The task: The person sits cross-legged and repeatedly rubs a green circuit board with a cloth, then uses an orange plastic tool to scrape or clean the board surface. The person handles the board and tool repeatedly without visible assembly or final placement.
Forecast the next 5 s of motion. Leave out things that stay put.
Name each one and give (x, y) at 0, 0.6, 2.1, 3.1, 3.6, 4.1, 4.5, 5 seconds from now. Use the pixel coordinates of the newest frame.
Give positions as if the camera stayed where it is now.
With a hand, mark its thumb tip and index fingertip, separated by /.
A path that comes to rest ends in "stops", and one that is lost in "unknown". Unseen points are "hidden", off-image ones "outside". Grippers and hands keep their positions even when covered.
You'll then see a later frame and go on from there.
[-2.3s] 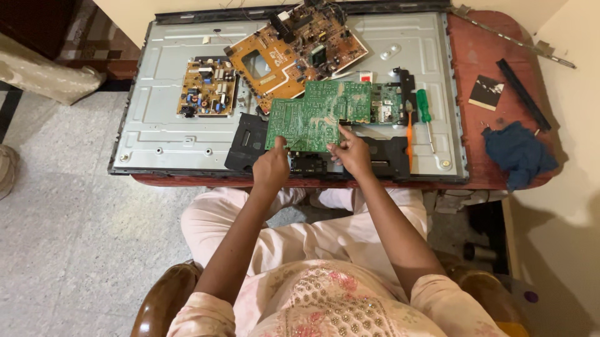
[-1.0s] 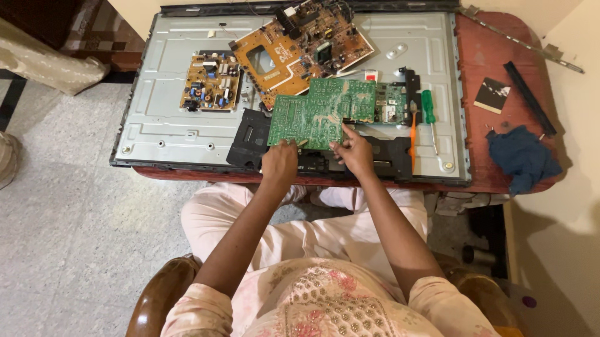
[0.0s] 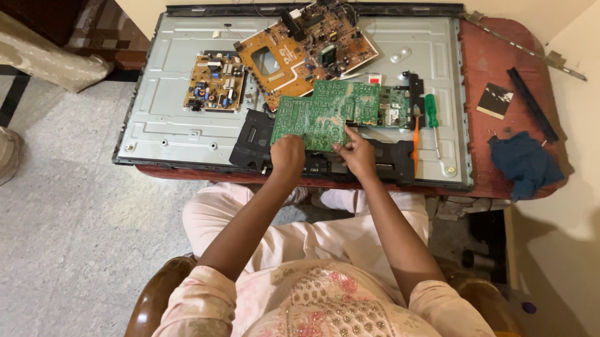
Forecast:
orange toothbrush: (416, 141) (416, 141) (416, 141) (416, 141) (416, 141) (413, 132) (371, 132) (307, 128)
thin metal hand tool: hidden hidden hidden hidden (262, 161) (271, 195) (274, 194) (278, 191)
left hand: (292, 144)/(292, 147) (288, 151)/(289, 154) (299, 152)/(298, 153) (289, 151)/(291, 151) (257, 166)/(264, 160) (270, 199)/(278, 196) (272, 195)/(280, 192) (274, 197)/(282, 192)
right hand: (334, 146)/(345, 126) (334, 146)/(346, 125) (334, 147)/(346, 126) (334, 146)/(347, 126) (383, 138)/(393, 127) (420, 145)/(427, 142) (390, 136)/(397, 131) (341, 142)/(341, 124)

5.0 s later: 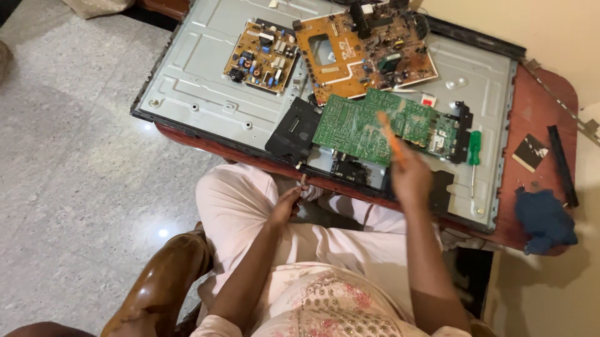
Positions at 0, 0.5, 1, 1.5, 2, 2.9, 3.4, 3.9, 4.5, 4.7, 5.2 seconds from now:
orange toothbrush: (394, 143) (361, 132) (332, 149) (353, 162) (381, 160) (345, 165) (474, 188) (474, 172) (479, 178) stops
thin metal hand tool: (302, 186) (297, 183) (296, 180) (295, 181) (295, 181) (291, 180) (296, 183) (267, 179) (226, 175) (243, 173) (298, 166)
left hand: (297, 191)/(305, 188) (293, 190)/(301, 187) (293, 189)/(300, 187) (293, 189)/(299, 185) (292, 190)/(298, 186) (287, 187)/(294, 185) (293, 190)/(300, 187) (268, 187)/(267, 184) (234, 182)/(232, 185) (238, 184)/(235, 186) (290, 176)/(295, 164)
right hand: (394, 159)/(399, 140) (361, 155)/(366, 131) (343, 166)/(337, 145) (353, 181)/(347, 158) (377, 181)/(377, 163) (349, 176)/(344, 161) (461, 205)/(472, 191) (455, 199)/(459, 182) (456, 195)/(477, 179) (428, 180)/(443, 162) (383, 155)/(391, 138)

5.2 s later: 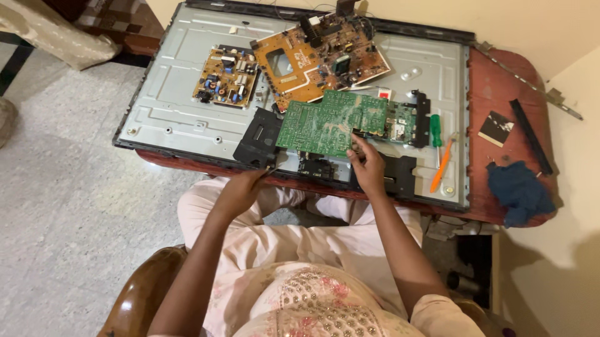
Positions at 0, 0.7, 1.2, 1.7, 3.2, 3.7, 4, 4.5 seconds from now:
thin metal hand tool: (268, 171) (291, 157) (306, 147) (305, 146) hidden hidden hidden hidden
left hand: (261, 182)/(265, 170) (298, 147)/(300, 147) (297, 155)/(298, 154) (299, 155)/(300, 153) (301, 146)/(300, 148) (303, 144)/(304, 147) (305, 150)/(302, 155) (303, 153)/(303, 156)

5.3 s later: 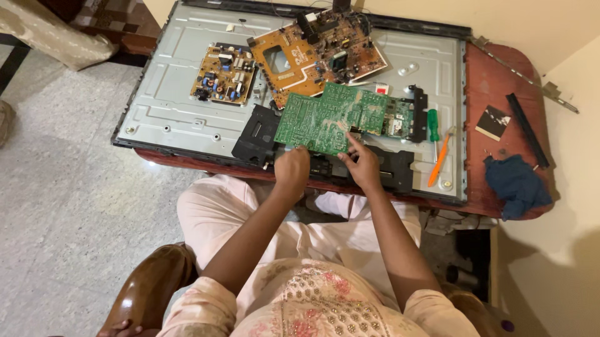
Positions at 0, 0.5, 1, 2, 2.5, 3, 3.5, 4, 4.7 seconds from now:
thin metal hand tool: hidden hidden (302, 155) (296, 143) (299, 143) hidden hidden hidden hidden
left hand: (299, 155)/(300, 158) (302, 155)/(303, 158) (303, 160)/(303, 159) (294, 148)/(296, 147) (296, 150)/(297, 150) (297, 154)/(299, 153) (294, 153)/(298, 153) (291, 155)/(295, 147) (292, 144)/(294, 145)

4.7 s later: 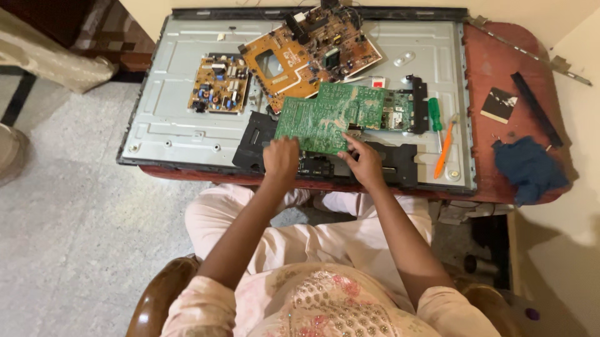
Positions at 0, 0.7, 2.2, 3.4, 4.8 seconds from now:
left hand: (290, 146)/(291, 147) (290, 159)/(294, 157) (290, 149)/(292, 147) (296, 148)/(296, 147) (299, 156)/(299, 154)

